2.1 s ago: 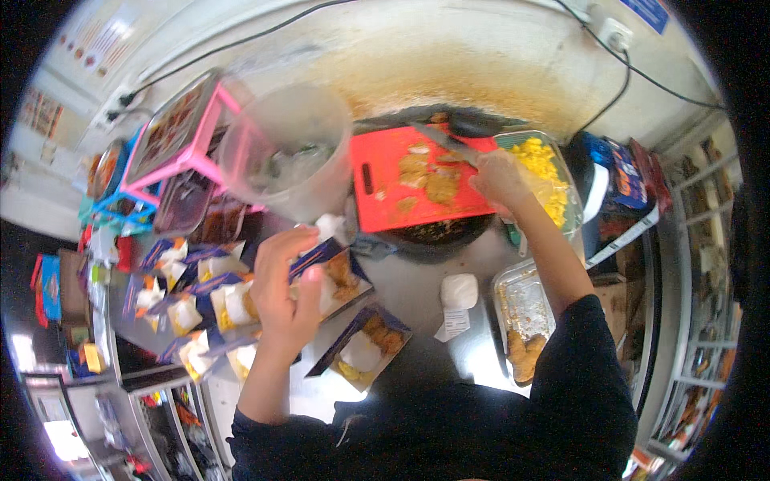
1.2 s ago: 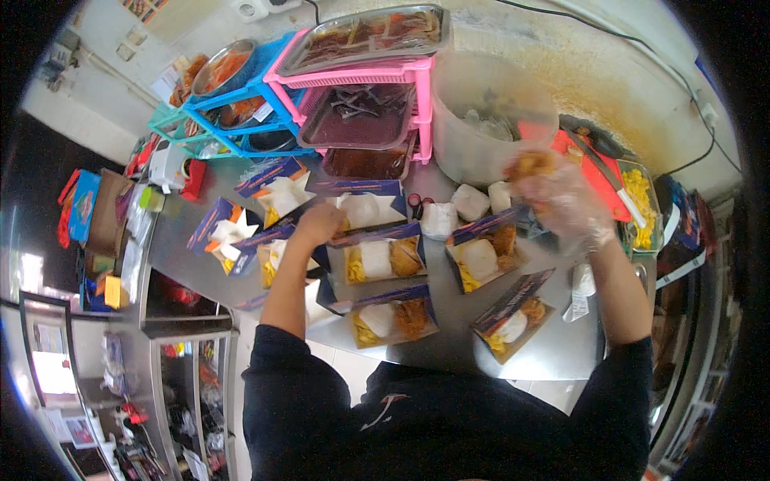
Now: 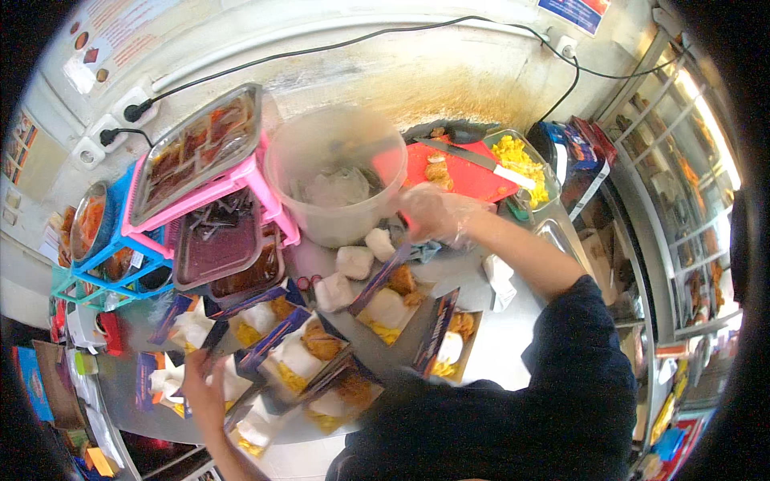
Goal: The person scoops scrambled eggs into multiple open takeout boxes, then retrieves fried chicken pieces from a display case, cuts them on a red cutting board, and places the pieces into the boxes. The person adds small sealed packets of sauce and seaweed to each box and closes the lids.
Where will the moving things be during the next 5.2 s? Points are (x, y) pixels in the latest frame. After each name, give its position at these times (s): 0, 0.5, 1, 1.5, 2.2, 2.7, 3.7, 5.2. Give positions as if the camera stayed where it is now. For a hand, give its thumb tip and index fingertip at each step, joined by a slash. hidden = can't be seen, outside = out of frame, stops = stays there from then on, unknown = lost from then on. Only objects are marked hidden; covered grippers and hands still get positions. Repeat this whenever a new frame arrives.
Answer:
white-handled kitchen knife: (479, 161) (479, 161) (479, 161) (479, 161) (479, 161) (479, 161) (479, 161) (453, 177)
fried chicken cutlet: (438, 172) (426, 163) (440, 162) (285, 438) (268, 423) (259, 415) stops
fried chicken cutlet: (565, 298) (565, 298) (565, 298) (565, 298) (565, 298) (559, 311) (519, 231) (462, 204)
fried chicken cutlet: (556, 293) (556, 293) (556, 293) (556, 293) (556, 293) (556, 293) (519, 208) (443, 193)
purple takeout box with rice and egg: (257, 423) (257, 423) (257, 423) (260, 420) (231, 412) (245, 424) stops
left hand: (220, 364)/(204, 353) (276, 448)/(270, 445) (252, 465)/(251, 466) (244, 441)/(242, 429) (223, 431)/(219, 427) (456, 335)/(448, 323) (531, 286)/(510, 277) (446, 214)/(426, 195)
right hand: (419, 237)/(398, 212) (429, 182)/(418, 161) (436, 164)/(437, 160) (301, 458)/(279, 444) (275, 439)/(272, 430) (550, 301)/(552, 282) (527, 222)/(524, 201) (487, 195)/(487, 203)

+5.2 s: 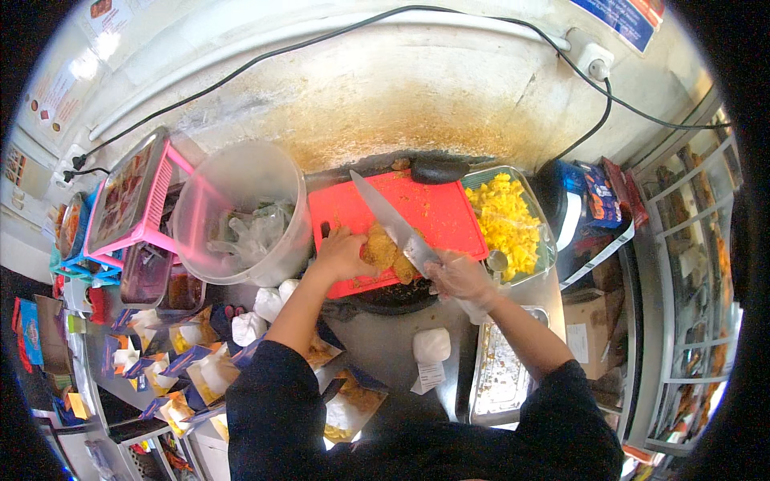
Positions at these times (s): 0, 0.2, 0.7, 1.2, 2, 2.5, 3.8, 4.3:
white-handled kitchen knife: (399, 228) (421, 240) (409, 252) (414, 241) (420, 228) (405, 280) (443, 193) (443, 193)
fried chicken cutlet: (405, 266) (405, 266) (405, 266) (405, 266) (405, 266) (405, 266) (425, 233) (283, 299)
left hand: (376, 276)/(363, 246) (376, 235)/(361, 223) (376, 194)/(354, 177) (383, 182)/(357, 162) (386, 175)/(361, 162) (356, 204)/(337, 191) outside/(239, 479) (140, 389)/(146, 390)
right hand: (432, 264)/(435, 270) (459, 261)/(467, 260) (446, 259)/(452, 259) (446, 250)/(457, 250) (453, 229)/(467, 227) (451, 280)/(463, 283) (426, 231)/(428, 226) (297, 333)/(289, 286)

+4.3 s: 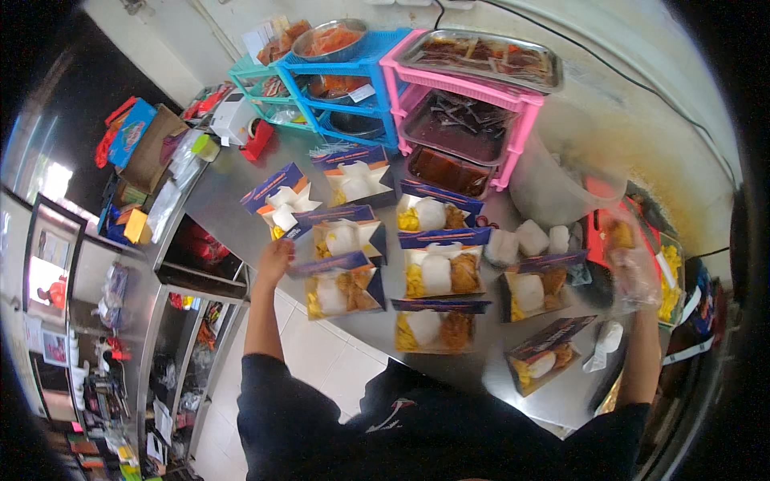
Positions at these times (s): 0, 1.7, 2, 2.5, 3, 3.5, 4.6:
fried chicken cutlet: (618, 233) (363, 236) stops
fried chicken cutlet: hidden (617, 245) (619, 238) (622, 224) (626, 200) (359, 172) hidden
purple takeout box with rice and egg: (280, 202) (280, 202) (280, 202) (280, 202) (285, 206) (286, 211) (300, 197)
left hand: (292, 241)/(294, 247) (258, 277)/(260, 275) (246, 253)/(249, 251) (235, 269)/(237, 271) (266, 239)/(264, 235) (271, 244)/(274, 228) (296, 225)/(287, 214)
right hand: (616, 261)/(615, 228) (611, 252)/(615, 230) (641, 250)/(645, 233) (631, 217)/(629, 214) (624, 201)/(622, 183) (347, 177)/(341, 163) (369, 183)/(370, 175)

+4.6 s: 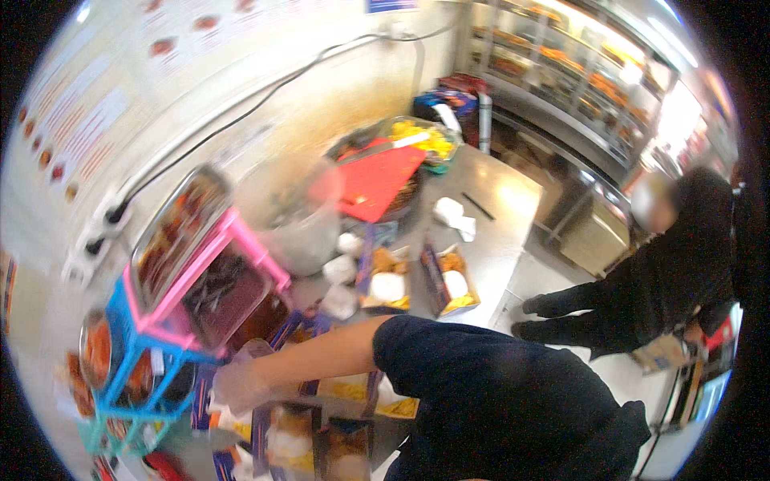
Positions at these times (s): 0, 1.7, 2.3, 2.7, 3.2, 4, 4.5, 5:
white-handled kitchen knife: (387, 147) (387, 147) (387, 147) (387, 147) (367, 154) (391, 168) (390, 161) (403, 171)
fried chicken cutlet: hidden (648, 71) (561, 87) (420, 153) (376, 176) stops
left hand: (267, 478)/(253, 480) (533, 133)/(528, 131) (542, 183)/(537, 182) (497, 191)/(491, 188) (385, 189)/(361, 176) (349, 158)/(325, 159) (349, 155)/(324, 158) (355, 164)/(330, 159)
right hand: (245, 401)/(237, 397) (648, 65)/(648, 64) (566, 84)/(559, 78) (427, 159)/(414, 151) (397, 152)/(383, 144) (412, 161)/(417, 160) (413, 158)/(418, 156) (423, 174)/(427, 170)

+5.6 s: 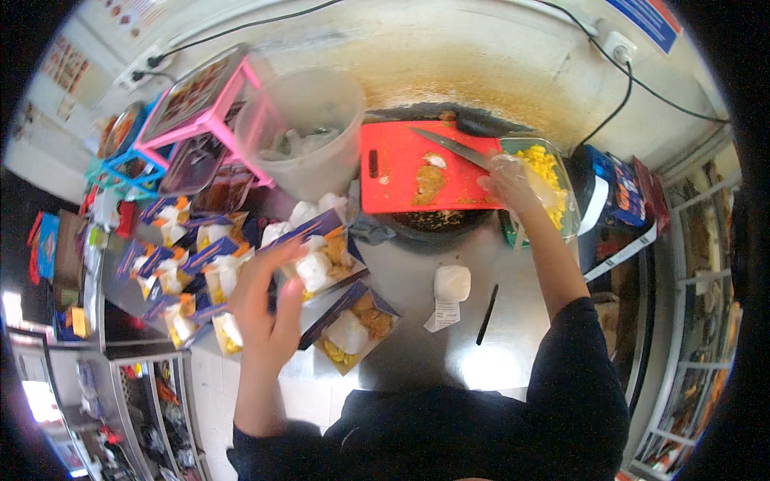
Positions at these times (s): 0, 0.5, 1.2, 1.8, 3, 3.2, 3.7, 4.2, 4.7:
white-handled kitchen knife: (463, 152) (464, 169) stops
fried chicken cutlet: (430, 182) (430, 179) (105, 260) (151, 260) stops
purple takeout box with rice and egg: (142, 267) (142, 267) (162, 267) (156, 266) (143, 264) stops
bunch of brown sauce packets: hidden hidden hidden hidden (225, 204) (181, 233) (150, 310) (161, 319) (153, 312)
brown sauce packet: hidden hidden hidden hidden hidden hidden hidden (180, 299) (178, 276)
left hand: (297, 270)/(293, 247) (211, 411)/(216, 406) (154, 273)/(155, 269) (139, 278)/(138, 273) (195, 209)/(198, 198) (159, 228)/(167, 220) (120, 304)/(131, 291) (133, 306)/(139, 297) (129, 301)/(137, 288)
right hand: (475, 179)/(483, 164) (424, 172)/(427, 166) (111, 274)/(117, 262) (150, 277)/(152, 272) (169, 255)/(174, 240) (146, 248)/(153, 233) (107, 270)/(116, 269) (129, 301)/(133, 296) (119, 301)/(128, 299)

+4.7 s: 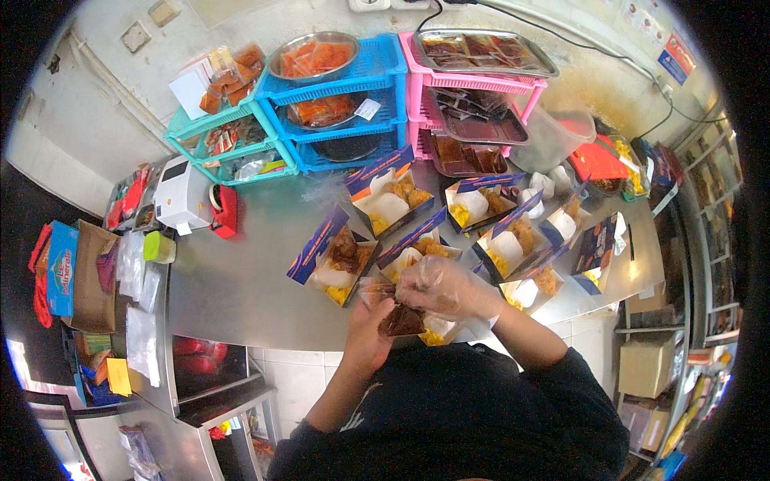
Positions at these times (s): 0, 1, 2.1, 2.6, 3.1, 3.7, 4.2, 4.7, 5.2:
bunch of brown sauce packets: (397, 315) (395, 285) (446, 274) (504, 244) (497, 245) (497, 245) hidden hidden hidden
bunch of brown sauce packets: hidden hidden hidden (480, 167) (519, 163) (515, 301) (550, 283) (584, 260) (518, 202)
brown sauce packet: (404, 261) (399, 198) stops
brown sauce packet: hidden hidden hidden hidden hidden (559, 279) (547, 285) (535, 291) (535, 291)
brown sauce packet: hidden hidden hidden hidden hidden hidden hidden (603, 259) (620, 243)
left hand: (390, 300)/(388, 279) (388, 287)/(393, 269) (464, 256)/(465, 251) (528, 255)/(517, 238) (522, 249)/(519, 252) (510, 287)/(521, 283) (543, 278)/(545, 269) (583, 256)/(577, 250) (514, 188)/(511, 185)
right hand: (404, 296)/(410, 291) (420, 289)/(428, 278) (513, 200)/(506, 185) (478, 146)/(468, 139) (515, 152)/(506, 148) (565, 273)/(565, 266) (574, 275)/(571, 276) (600, 261)/(596, 256) (624, 243)/(620, 245)

